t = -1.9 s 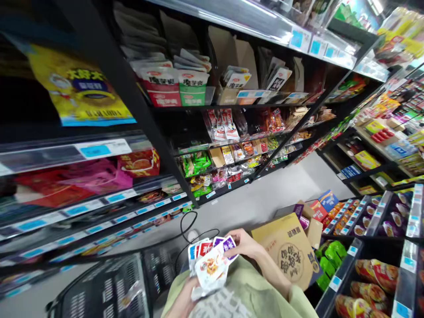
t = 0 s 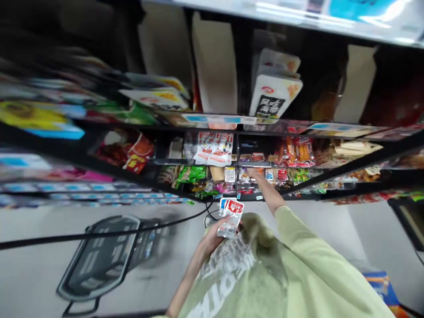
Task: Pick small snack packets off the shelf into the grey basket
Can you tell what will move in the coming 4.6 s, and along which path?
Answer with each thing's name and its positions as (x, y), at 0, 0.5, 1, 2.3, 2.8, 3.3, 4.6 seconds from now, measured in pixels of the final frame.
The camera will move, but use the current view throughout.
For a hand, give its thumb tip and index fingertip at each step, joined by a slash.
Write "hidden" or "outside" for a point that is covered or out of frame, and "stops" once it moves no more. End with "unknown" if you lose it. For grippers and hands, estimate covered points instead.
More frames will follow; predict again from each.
red and white snack packet: (231, 217) (238, 212) (259, 210) hidden (275, 200) (269, 195) (264, 207)
blue and white snack packet: (223, 208) (228, 202) (243, 199) (241, 201) hidden hidden hidden
left hand: (231, 214)/(238, 217) (232, 203)/(246, 210) (250, 202)/(249, 201) (247, 211)/(247, 198) (269, 206)/(268, 202) (267, 200)/(269, 203) (267, 214)/(266, 204)

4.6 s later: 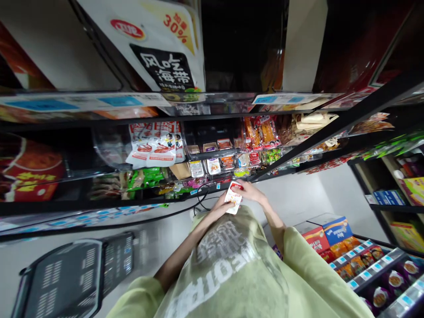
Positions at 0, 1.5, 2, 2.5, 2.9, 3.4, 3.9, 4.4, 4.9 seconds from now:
bunch of blue and white snack packets: hidden hidden (115, 260) (115, 260) (115, 260) (127, 256) (116, 271) (115, 271) (92, 278)
purple and white snack packet: hidden hidden hidden (107, 263) (107, 263) (107, 263) (110, 264) (101, 274) (79, 278)
left hand: (238, 205)/(238, 193) (127, 255)/(130, 246) outside/(43, 312) outside (87, 282)/(89, 279) (120, 264)/(122, 262) (116, 274)/(120, 267) (114, 273)/(118, 266) (87, 288)/(91, 283)

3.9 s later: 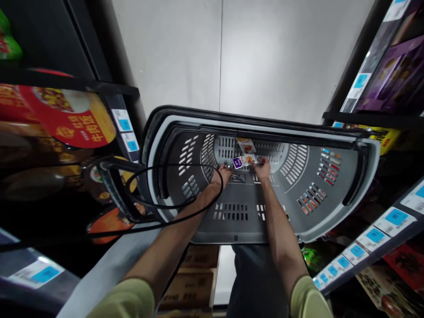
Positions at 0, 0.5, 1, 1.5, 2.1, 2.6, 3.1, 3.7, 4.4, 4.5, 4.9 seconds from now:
bunch of blue and white snack packets: (229, 167) (230, 172) (242, 203) (229, 205) outside hidden hidden hidden hidden hidden hidden
purple and white snack packet: (243, 162) (235, 155) (251, 186) (235, 152) outside hidden hidden hidden hidden hidden hidden
yellow and white snack packet: (246, 146) (246, 146) (246, 146) (245, 136) (318, 262) hidden hidden hidden hidden hidden hidden
left hand: (227, 176)/(233, 177) (229, 180)/(237, 179) (230, 210)/(233, 195) (219, 216)/(221, 199) outside unknown
right hand: (252, 163)/(257, 158) (243, 152)/(242, 151) (254, 177)/(257, 180) (238, 145)/(237, 144) (293, 273)/(296, 265) unknown

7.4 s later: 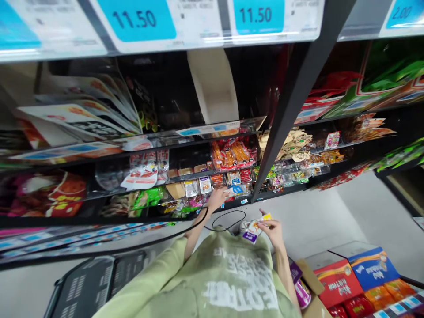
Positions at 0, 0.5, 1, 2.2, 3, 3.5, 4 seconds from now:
bunch of blue and white snack packets: (233, 191) (220, 214) (224, 214) (231, 177) stops
purple and white snack packet: (252, 231) (237, 223) (265, 269) (284, 263) (244, 212) (220, 196) (201, 184)
yellow and white snack packet: (261, 222) (246, 215) (237, 240) (287, 244) (255, 202) (245, 209) (254, 210)
left hand: (228, 194)/(231, 193) (219, 217)/(220, 213) (219, 205)/(226, 208) (241, 172)/(238, 169) (246, 218)/(246, 210) unknown
right hand: (257, 223)/(258, 223) (241, 220)/(239, 219) (232, 242)/(224, 241) (284, 245)/(282, 244) (251, 204)/(254, 202) (245, 212)/(247, 208) (255, 216)/(263, 209)

